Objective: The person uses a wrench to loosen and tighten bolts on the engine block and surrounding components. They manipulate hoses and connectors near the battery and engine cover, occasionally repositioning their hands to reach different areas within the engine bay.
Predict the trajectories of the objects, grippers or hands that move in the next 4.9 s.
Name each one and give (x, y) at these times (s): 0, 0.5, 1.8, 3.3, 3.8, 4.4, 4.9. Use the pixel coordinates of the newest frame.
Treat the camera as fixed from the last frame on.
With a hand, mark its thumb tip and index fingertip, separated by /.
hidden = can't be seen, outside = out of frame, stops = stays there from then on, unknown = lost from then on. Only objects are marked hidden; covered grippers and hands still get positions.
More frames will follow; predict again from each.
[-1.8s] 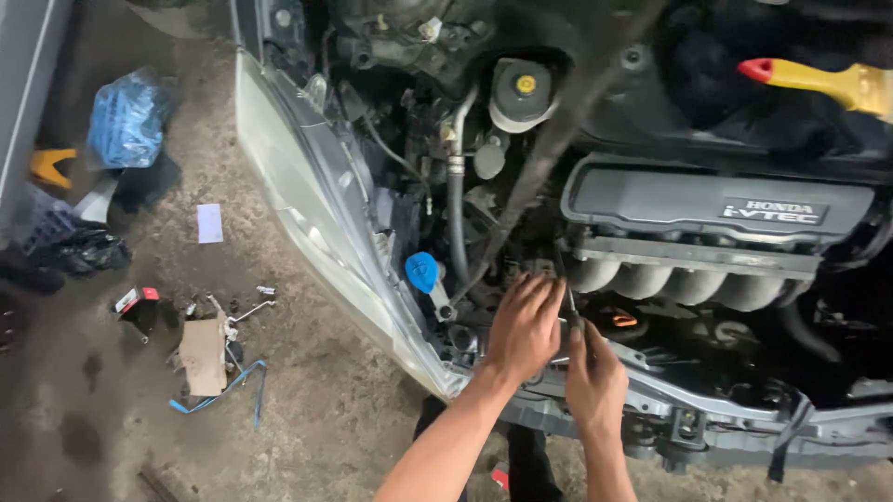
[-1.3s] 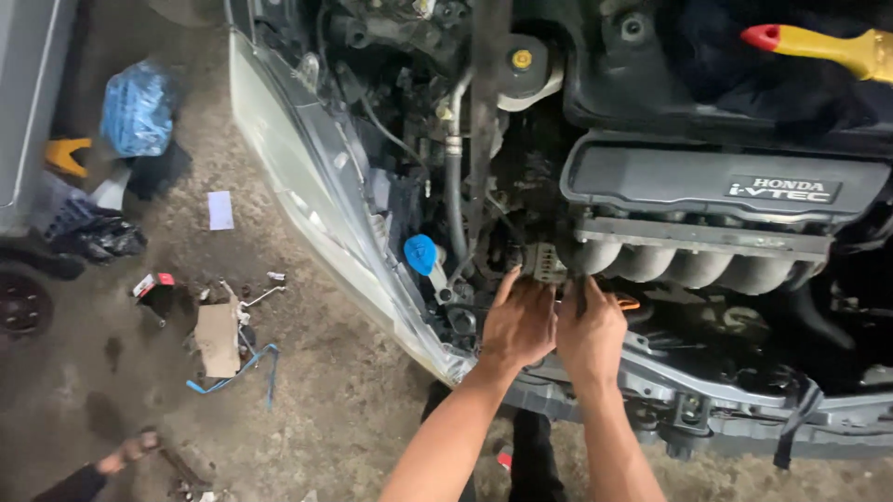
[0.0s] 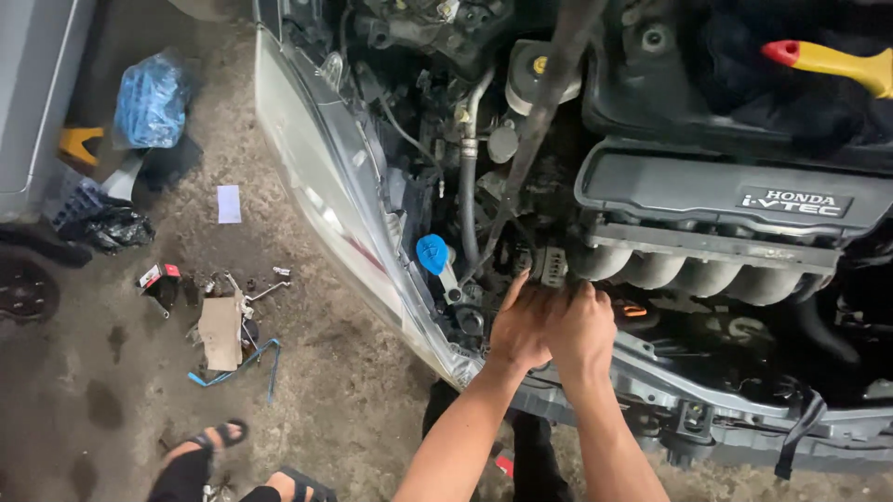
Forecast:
long screwdriver with green handle: hidden hidden (645, 326) (651, 321) (678, 353) outside outside
left hand: (564, 315)/(557, 300) (562, 315)/(565, 293) (573, 308)/(576, 272) (617, 274)/(590, 236) (620, 274)/(593, 235) (638, 286)/(609, 251) outside
right hand: (567, 300)/(580, 294) (560, 294)/(576, 292) (657, 354)/(654, 346) (664, 327)/(650, 348) (701, 368)/(682, 396) outside outside

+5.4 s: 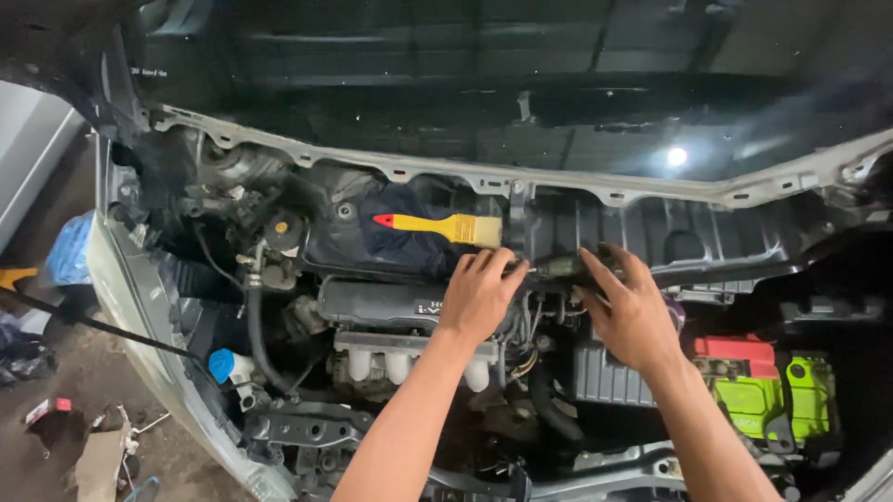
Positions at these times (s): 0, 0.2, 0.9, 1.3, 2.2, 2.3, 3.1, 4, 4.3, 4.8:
thin gray rubber hose: hidden hidden (502, 353) (502, 353) (502, 353) (502, 352) (507, 347) (527, 332) (522, 323) (527, 316)
left hand: (513, 269)/(523, 267) (506, 279)/(522, 264) (505, 391)/(498, 396) (483, 406)/(486, 399) (505, 436)/(509, 424) (482, 422)/(490, 406) (497, 389)/(499, 362) (508, 349)/(520, 328) (503, 347)/(512, 324) (525, 342)/(519, 320)
right hand: (582, 292)/(582, 252) (588, 304)/(592, 254) (554, 391)/(559, 393) (500, 382)/(506, 378) (498, 372)/(502, 367) (497, 375)/(500, 379) (497, 361)/(502, 365) (527, 334)/(532, 326) (522, 325)/(531, 321) (523, 310)/(529, 311)

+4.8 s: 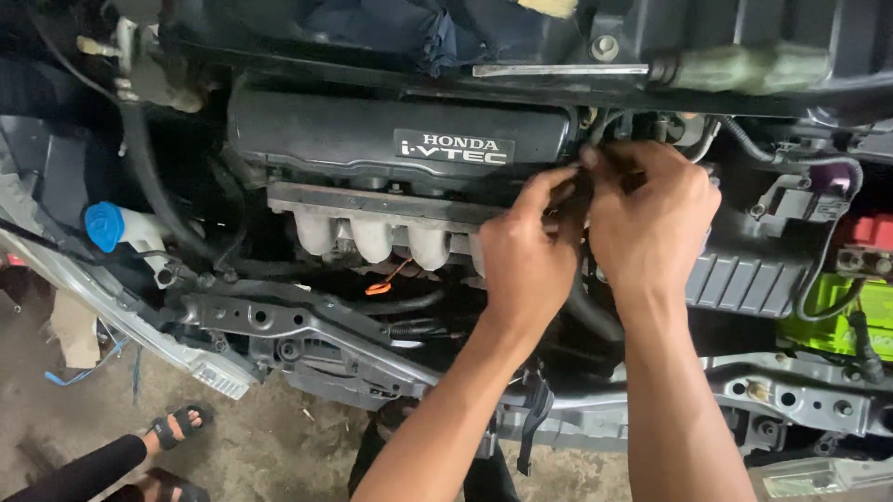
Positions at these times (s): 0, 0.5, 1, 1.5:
left hand: (582, 209)/(581, 170) (581, 204)/(580, 198) stops
right hand: (588, 153)/(599, 156) (591, 133)/(600, 142) (600, 123)/(601, 163) (616, 111)/(610, 153)

